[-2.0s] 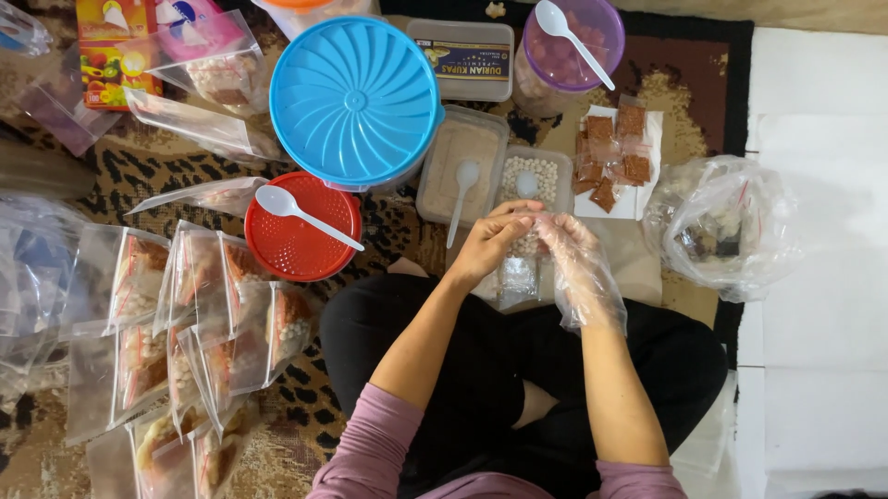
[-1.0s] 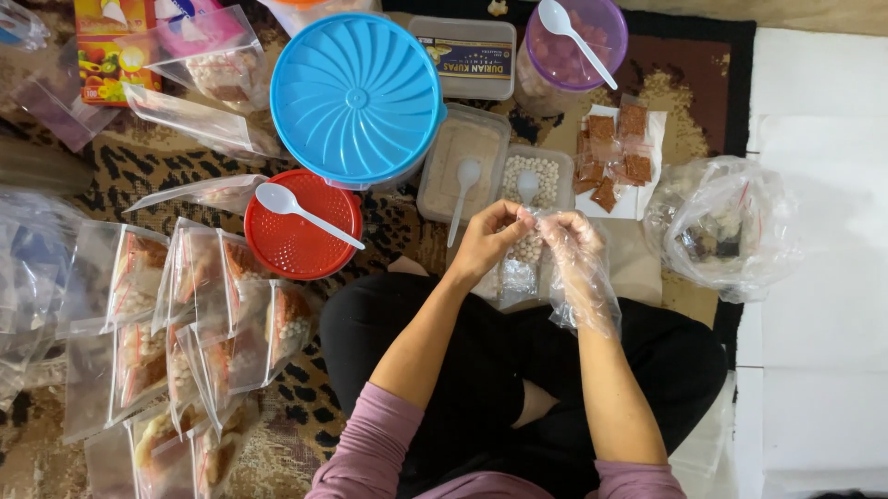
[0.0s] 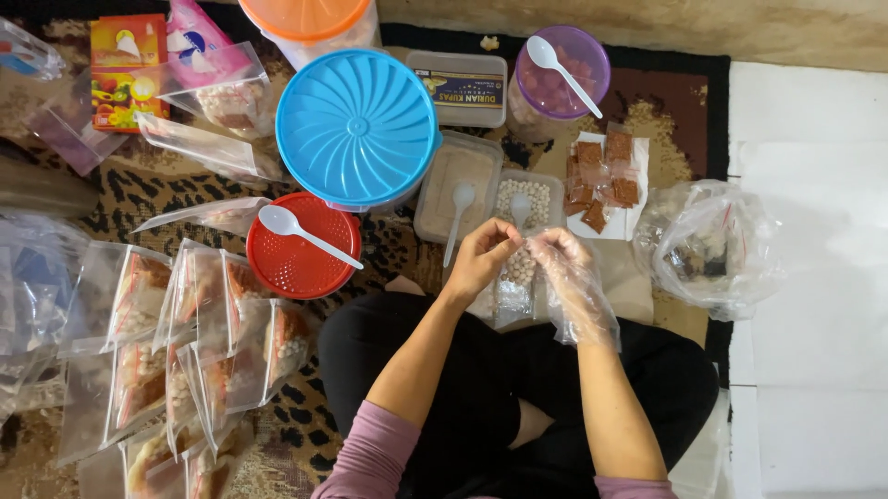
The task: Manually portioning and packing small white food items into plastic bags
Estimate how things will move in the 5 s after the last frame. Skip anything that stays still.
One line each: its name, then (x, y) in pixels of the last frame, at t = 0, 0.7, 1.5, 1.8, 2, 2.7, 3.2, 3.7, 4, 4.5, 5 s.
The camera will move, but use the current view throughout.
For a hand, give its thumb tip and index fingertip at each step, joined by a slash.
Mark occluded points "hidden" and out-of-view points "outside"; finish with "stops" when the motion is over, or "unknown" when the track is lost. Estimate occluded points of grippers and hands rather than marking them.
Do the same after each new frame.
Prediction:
small clear bag of white balls: (520, 261) (527, 247) (525, 234) (528, 236) (528, 238) (527, 239) (523, 246) (527, 248) (527, 246) (537, 244) (538, 221)
left hand: (520, 241)/(519, 237) (537, 260)/(530, 250) (529, 251)/(516, 252) (538, 252)/(530, 243) (534, 251)/(529, 242) (534, 248)/(528, 238) (520, 241)/(521, 244) (529, 245)/(523, 250) (542, 266)/(530, 260) (540, 275)/(538, 251) (542, 276)/(535, 263)
right hand: (527, 242)/(529, 242) (537, 233)/(547, 241) (536, 235)/(534, 232) (533, 234)/(541, 233) (529, 233)/(533, 231) (532, 233)/(539, 240) (524, 230)/(530, 242) (530, 227)/(538, 240) (537, 229)/(548, 242) (545, 225)/(553, 240) (545, 200)/(553, 214)

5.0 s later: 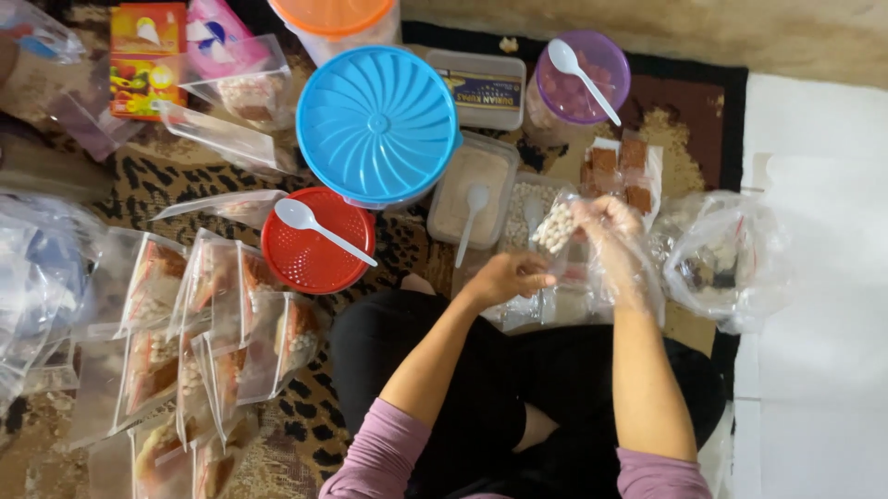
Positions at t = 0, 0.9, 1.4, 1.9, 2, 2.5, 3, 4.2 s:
small clear bag of white balls: (556, 226) (361, 156) (368, 159) stops
left hand: (556, 281)/(548, 268) (540, 265)/(536, 258) (505, 246)/(507, 240) (508, 284)/(510, 277) (508, 291)/(513, 286) (494, 305)/(491, 283) (472, 292)/(477, 292) (548, 317)/(543, 315)
right hand: (567, 206)/(574, 220) (359, 117)/(377, 123) (561, 269)/(553, 261) (629, 278)/(620, 275) (632, 279)/(623, 273) (632, 279)/(626, 271) (625, 281)/(619, 274) (617, 287)/(604, 289)

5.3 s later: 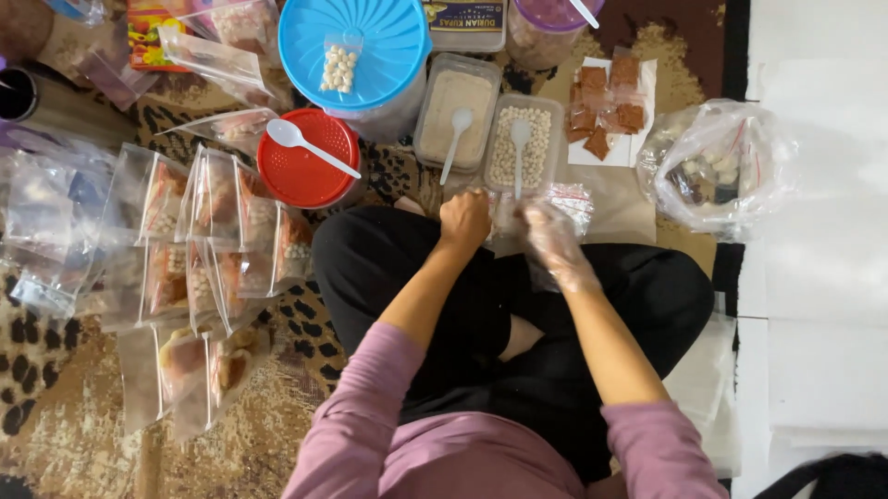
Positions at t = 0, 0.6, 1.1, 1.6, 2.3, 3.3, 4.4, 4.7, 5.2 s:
small clear zip bag with red seal: hidden (511, 221) (559, 247) (542, 302) (537, 308) (535, 313) (505, 300) (522, 304) (516, 307)
left hand: (478, 212)/(478, 206) (487, 212)/(487, 215) (509, 212)/(512, 210) (513, 300)/(521, 289) (511, 308)/(514, 301) (511, 314)/(516, 313) (506, 288)/(514, 269) (527, 296)/(521, 301) (508, 295)/(511, 309)
right hand: (523, 206)/(520, 204) (515, 225)/(519, 215) (585, 239)/(581, 239) (575, 289)/(577, 309) (568, 296)/(564, 312) (528, 301)/(527, 315) (534, 295)/(528, 293) (529, 295)/(527, 286) (522, 296)/(507, 294)

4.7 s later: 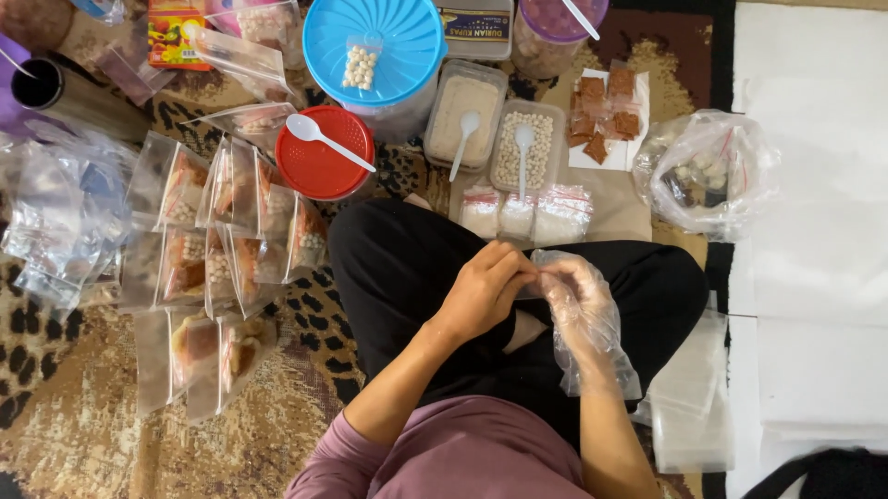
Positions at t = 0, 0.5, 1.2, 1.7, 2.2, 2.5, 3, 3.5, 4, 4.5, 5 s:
small clear zip bag with red seal: (531, 283) (527, 285) (530, 289) (517, 287) (524, 273) (524, 267) (516, 251) (512, 263) (519, 255) (517, 262) (520, 265)
left hand: (538, 272)/(532, 278) (521, 269)/(523, 284) (538, 277)/(537, 266) (526, 272)/(524, 271) (527, 256)/(525, 258) (526, 254)/(526, 255) (513, 235)/(511, 235) (516, 237)/(517, 235) (545, 282)/(547, 234) (547, 286)/(550, 249) (537, 275)/(541, 256)
right hand: (538, 277)/(535, 269) (531, 277)/(516, 276) (542, 274)/(557, 264) (531, 269)/(552, 246) (540, 256)/(560, 234) (538, 261)/(554, 232) (548, 260)/(552, 230) (555, 254)/(538, 247) (542, 261)/(538, 256) (529, 276)/(544, 258) (531, 264)/(549, 250)

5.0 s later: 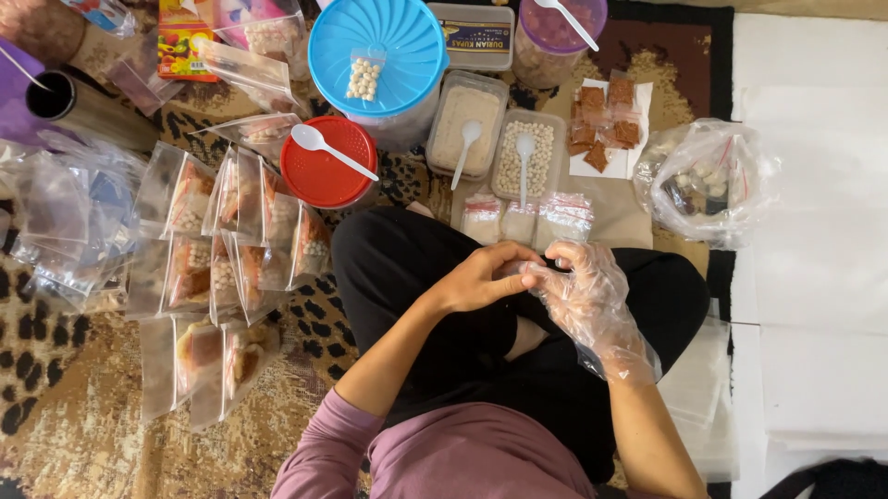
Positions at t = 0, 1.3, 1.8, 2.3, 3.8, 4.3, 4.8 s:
small clear zip bag with red seal: (519, 270) (526, 272) (421, 120) (418, 102) (405, 95) (440, 116) (444, 116)
white plastic spoon: (463, 151) (463, 151) (463, 151) (463, 151) (471, 132) (490, 136) (516, 129)
left hand: (535, 281)/(540, 262) (521, 263)/(537, 273) (393, 117)/(426, 98) (403, 96)/(423, 89) (398, 87)/(409, 80) (448, 107)/(442, 104) (462, 116)/(445, 100)
right hand: (529, 269)/(547, 256) (527, 275)/(528, 269) (542, 209)/(545, 193) (471, 145)/(483, 153) (453, 149)/(457, 144) (512, 115)/(500, 125) (561, 105)/(547, 114)

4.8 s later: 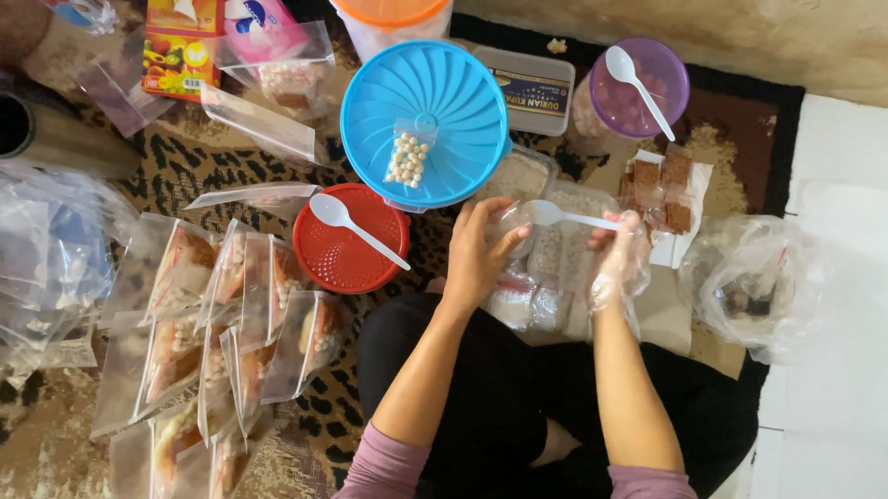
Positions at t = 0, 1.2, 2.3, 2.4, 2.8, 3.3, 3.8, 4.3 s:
small clear zip bag with red seal: (508, 223) (496, 212) (522, 228) (520, 230) (518, 230) (502, 216) stops
white plastic spoon: (572, 218) (572, 213) (597, 220) (584, 226) (585, 228) (588, 209) (526, 233) (550, 227)
left hand: (532, 231)/(510, 202) (509, 208)/(501, 188) (545, 242)/(523, 203) (546, 244)/(526, 205) (547, 244)/(525, 206) (529, 221)/(504, 185) (505, 210)/(487, 179) (526, 219)/(500, 182)
right hand: (639, 216)/(617, 217) (639, 208)/(614, 211) (691, 203)/(655, 210) (636, 198)/(613, 210) (642, 218)/(615, 225) (669, 213)/(635, 206) (539, 242)/(530, 236) (590, 227)/(577, 229)

